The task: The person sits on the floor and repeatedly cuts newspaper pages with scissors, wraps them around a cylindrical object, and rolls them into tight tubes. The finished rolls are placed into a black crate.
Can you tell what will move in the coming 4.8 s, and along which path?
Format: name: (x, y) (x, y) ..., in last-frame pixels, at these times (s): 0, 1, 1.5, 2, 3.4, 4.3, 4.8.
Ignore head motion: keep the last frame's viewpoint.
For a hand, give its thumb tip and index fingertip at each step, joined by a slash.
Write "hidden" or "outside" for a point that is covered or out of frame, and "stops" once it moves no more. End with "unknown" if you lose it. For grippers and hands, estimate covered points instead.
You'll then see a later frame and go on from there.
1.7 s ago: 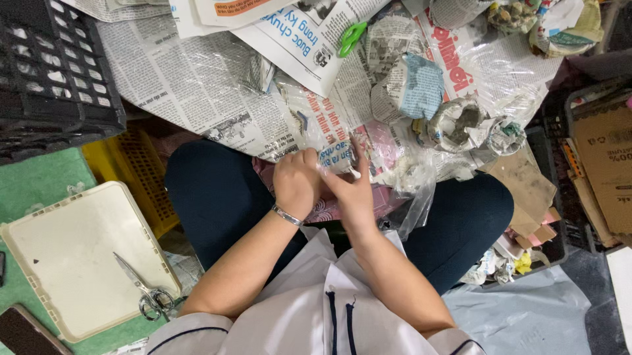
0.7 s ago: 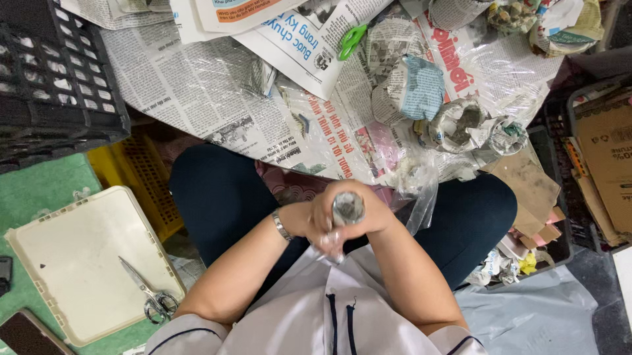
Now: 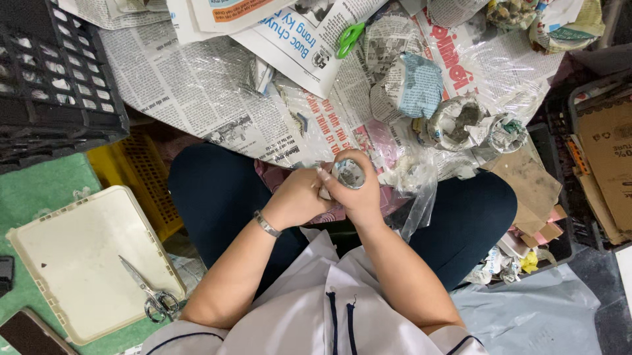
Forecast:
newspaper-wrapped roll: (346, 176) (337, 199) (343, 203) (324, 168) (241, 54) (248, 52) (245, 49)
newspaper sheet with colour photos: (233, 12) (233, 12) (233, 12) (233, 12) (233, 12) outside outside
newspaper sheet with blue headline: (304, 39) (304, 39) (304, 39) (304, 39) (304, 39) outside outside
left hand: (337, 199)/(333, 182) (335, 225)/(341, 222) (347, 218)/(347, 218) (328, 183)/(317, 165) (252, 56)/(226, 37) (244, 78)/(231, 56) (243, 74)/(229, 48)
right hand: (325, 175)/(339, 160) (333, 178)/(332, 172) (343, 190)/(339, 170) (327, 155)/(328, 139) (338, 164)/(336, 147) (323, 26)/outside outside

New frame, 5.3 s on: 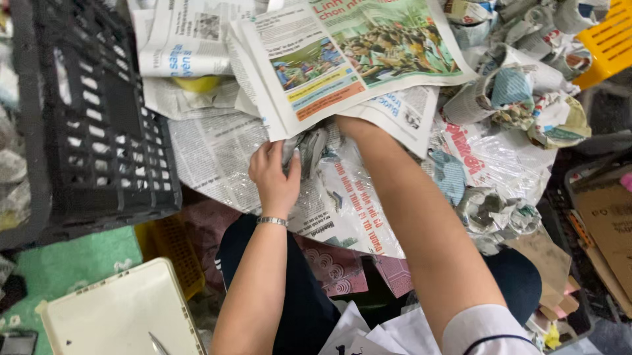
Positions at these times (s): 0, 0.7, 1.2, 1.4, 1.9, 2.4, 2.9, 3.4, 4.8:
green-handled scissors: hidden hidden hidden hidden hidden hidden (394, 218) (415, 233) (503, 278)
newspaper sheet with colour photos: (351, 57) (351, 57) (355, 71) (358, 83) (347, 116) (317, 169) (314, 226) (342, 246) (409, 299)
left hand: (296, 155)/(282, 136) (288, 157)/(272, 143) (318, 121)/(312, 109) (311, 124)/(302, 127) (318, 147)/(301, 152) (329, 229)/(309, 241) (352, 238)/(347, 248) (370, 250)/(362, 260) (309, 311)/(302, 316)
right hand: (330, 100)/(329, 91) (356, 183)/(355, 163) (397, 269)/(398, 249) (400, 269)/(401, 249) (366, 182)/(372, 156) (363, 150)/(381, 145) (382, 227)/(393, 218) (406, 239)/(411, 222) (471, 268)/(503, 256)

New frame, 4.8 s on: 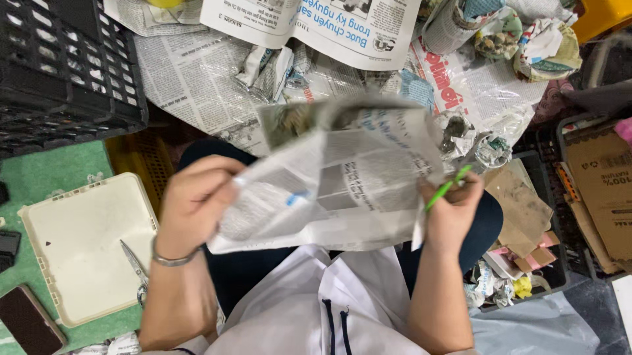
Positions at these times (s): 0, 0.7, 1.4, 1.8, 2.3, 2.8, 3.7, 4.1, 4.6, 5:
green-handled scissors: (447, 187) (520, 233) (542, 259) (562, 279) hidden hidden (558, 203) (489, 260) (405, 328) (383, 305)
newspaper sheet with colour photos: (331, 177) (343, 207) (357, 209) (361, 202) (354, 177) (351, 174) (360, 203) (361, 203) (358, 182) (340, 205)
left hand: (235, 187)/(230, 193) (199, 220)/(204, 233) (222, 212)/(176, 174) (200, 151)/(196, 149) (206, 88)/(188, 113) (285, 216)/(276, 180) (342, 285)/(330, 282) (349, 246)/(347, 258) (341, 228)/(354, 244) (346, 243)/(347, 238)
right hand: (423, 184)/(456, 173) (490, 221)/(526, 221) (508, 247)/(547, 249) (523, 257)/(589, 263) (517, 195)/(527, 180) (515, 203)/(520, 198) (531, 203)/(537, 193) (512, 212)/(543, 204) (393, 333)/(391, 321) (373, 315)/(372, 314)

